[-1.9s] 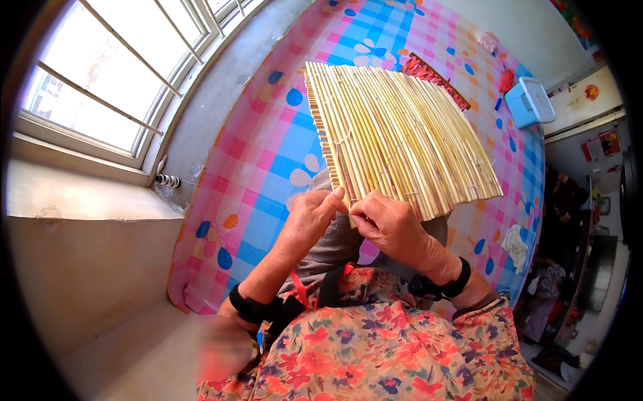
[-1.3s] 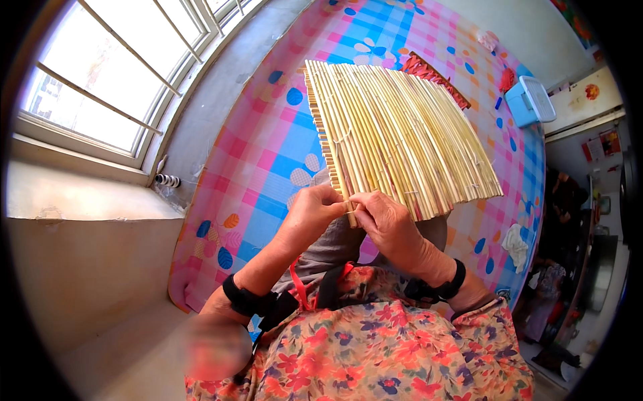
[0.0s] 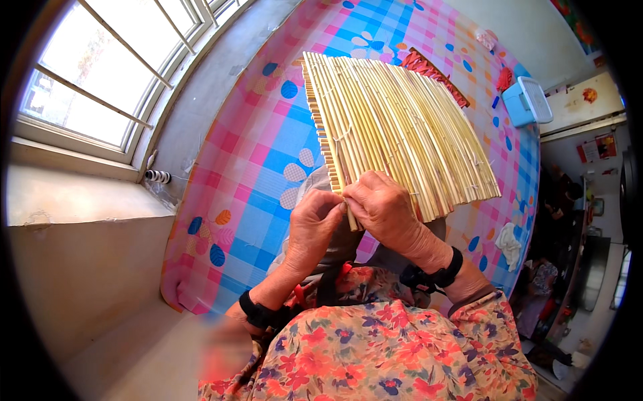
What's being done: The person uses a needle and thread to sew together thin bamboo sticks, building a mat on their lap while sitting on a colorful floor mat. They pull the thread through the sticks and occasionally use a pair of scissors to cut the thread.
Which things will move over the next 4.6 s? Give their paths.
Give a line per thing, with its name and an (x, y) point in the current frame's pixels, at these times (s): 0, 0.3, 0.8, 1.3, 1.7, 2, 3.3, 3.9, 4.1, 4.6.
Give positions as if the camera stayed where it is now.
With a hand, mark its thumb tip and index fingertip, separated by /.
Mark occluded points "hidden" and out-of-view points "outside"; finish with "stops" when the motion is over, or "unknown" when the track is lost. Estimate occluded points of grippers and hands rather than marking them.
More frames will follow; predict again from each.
right hand: (350, 201)/(351, 193) (349, 202)/(351, 196) (351, 197)/(353, 191) (353, 206)/(354, 199) (356, 205)/(357, 198) (358, 202)/(357, 196) (354, 202)/(355, 197) (356, 201)/(357, 196) (356, 214)/(355, 207) (354, 208)/(355, 204)

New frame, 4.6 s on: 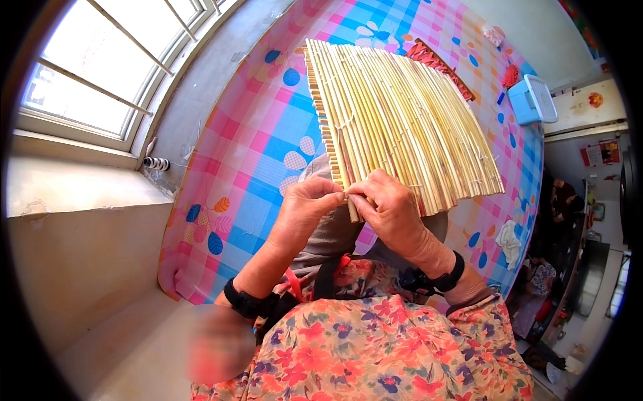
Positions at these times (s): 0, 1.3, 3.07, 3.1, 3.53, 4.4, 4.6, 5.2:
thin pale thread: (346, 194) (351, 192) (353, 192) (354, 192) (352, 192) (352, 189) (352, 188) (358, 184)
left hand: (343, 194)/(343, 192) (341, 192)/(339, 192) (341, 192)/(337, 190) (341, 192)/(337, 190) (342, 191)/(337, 190) (331, 214)/(346, 186) stops
right hand: (354, 198)/(356, 194) (361, 196)/(366, 192) (360, 201)/(358, 179) (359, 200)/(357, 181) (360, 191)/(364, 189) (358, 190)/(362, 187) (359, 189)/(362, 187) (369, 175)/(373, 175)

